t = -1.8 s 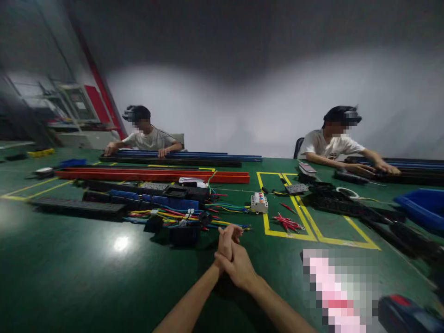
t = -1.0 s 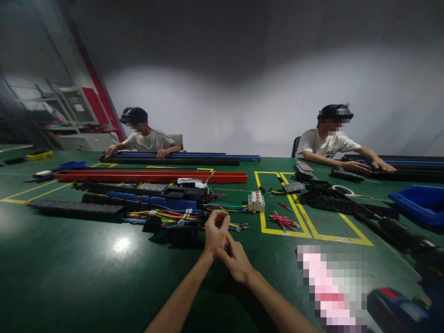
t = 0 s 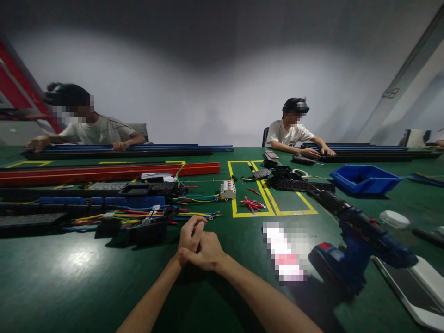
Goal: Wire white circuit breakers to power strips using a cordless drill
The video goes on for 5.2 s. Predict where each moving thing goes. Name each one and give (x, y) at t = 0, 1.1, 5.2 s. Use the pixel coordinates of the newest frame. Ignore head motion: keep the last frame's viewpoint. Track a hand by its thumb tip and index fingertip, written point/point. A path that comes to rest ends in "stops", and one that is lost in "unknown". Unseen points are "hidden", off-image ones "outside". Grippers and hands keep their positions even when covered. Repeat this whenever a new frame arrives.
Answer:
right hand: (181, 251)/(192, 241) (183, 235)/(189, 242) (205, 206)/(186, 215)

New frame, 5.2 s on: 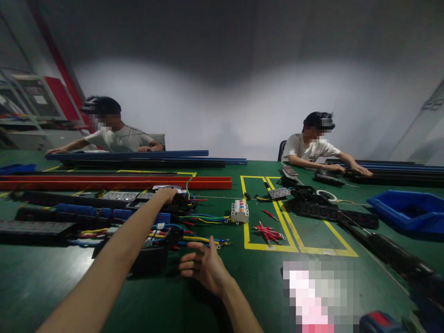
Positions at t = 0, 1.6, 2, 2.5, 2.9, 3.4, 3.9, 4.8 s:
black power strip with colored wires: hidden outside outside outside outside (60, 325) (66, 306) (53, 308)
right hand: (212, 236)/(190, 245) (207, 239)/(188, 247) (208, 253)/(194, 253) (209, 320)/(207, 294) outside outside (183, 298)/(191, 301) (238, 228)/(242, 212)

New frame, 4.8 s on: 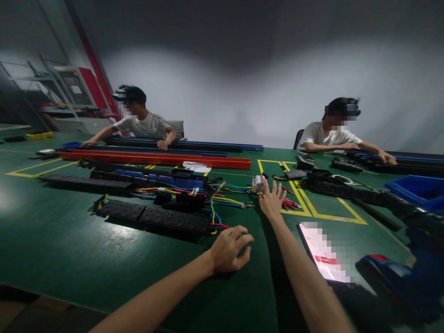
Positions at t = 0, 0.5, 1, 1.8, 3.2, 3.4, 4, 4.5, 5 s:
white circuit breaker: (260, 189) (265, 195) (259, 227) (251, 231) (249, 233) (249, 232) stops
left hand: (248, 248)/(253, 240) (245, 241)/(250, 235) (234, 231)/(233, 226) (233, 231)/(233, 232) (235, 236)/(238, 227) (239, 240)/(243, 212) (239, 238)/(243, 216) (240, 237)/(243, 228) (236, 238)/(243, 222)
right hand: (261, 193)/(265, 180) (267, 197)/(267, 194) (266, 217)/(263, 214) (254, 221)/(251, 216) (256, 239)/(251, 210) (260, 239)/(250, 224) (257, 239)/(250, 231) (254, 239)/(247, 226) (251, 233)/(252, 214)

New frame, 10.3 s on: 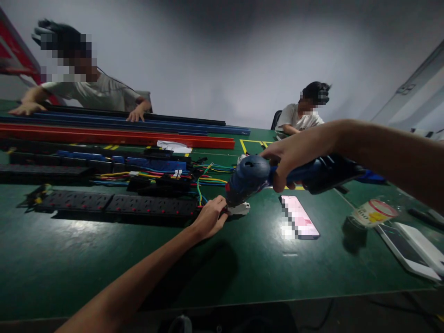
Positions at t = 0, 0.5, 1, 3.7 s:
blue cordless drill: (284, 174) (283, 168) (274, 156) (303, 210)
right hand: (265, 160)/(267, 161) (268, 169)/(270, 170) (268, 170)/(260, 172) (278, 212)/(276, 207)

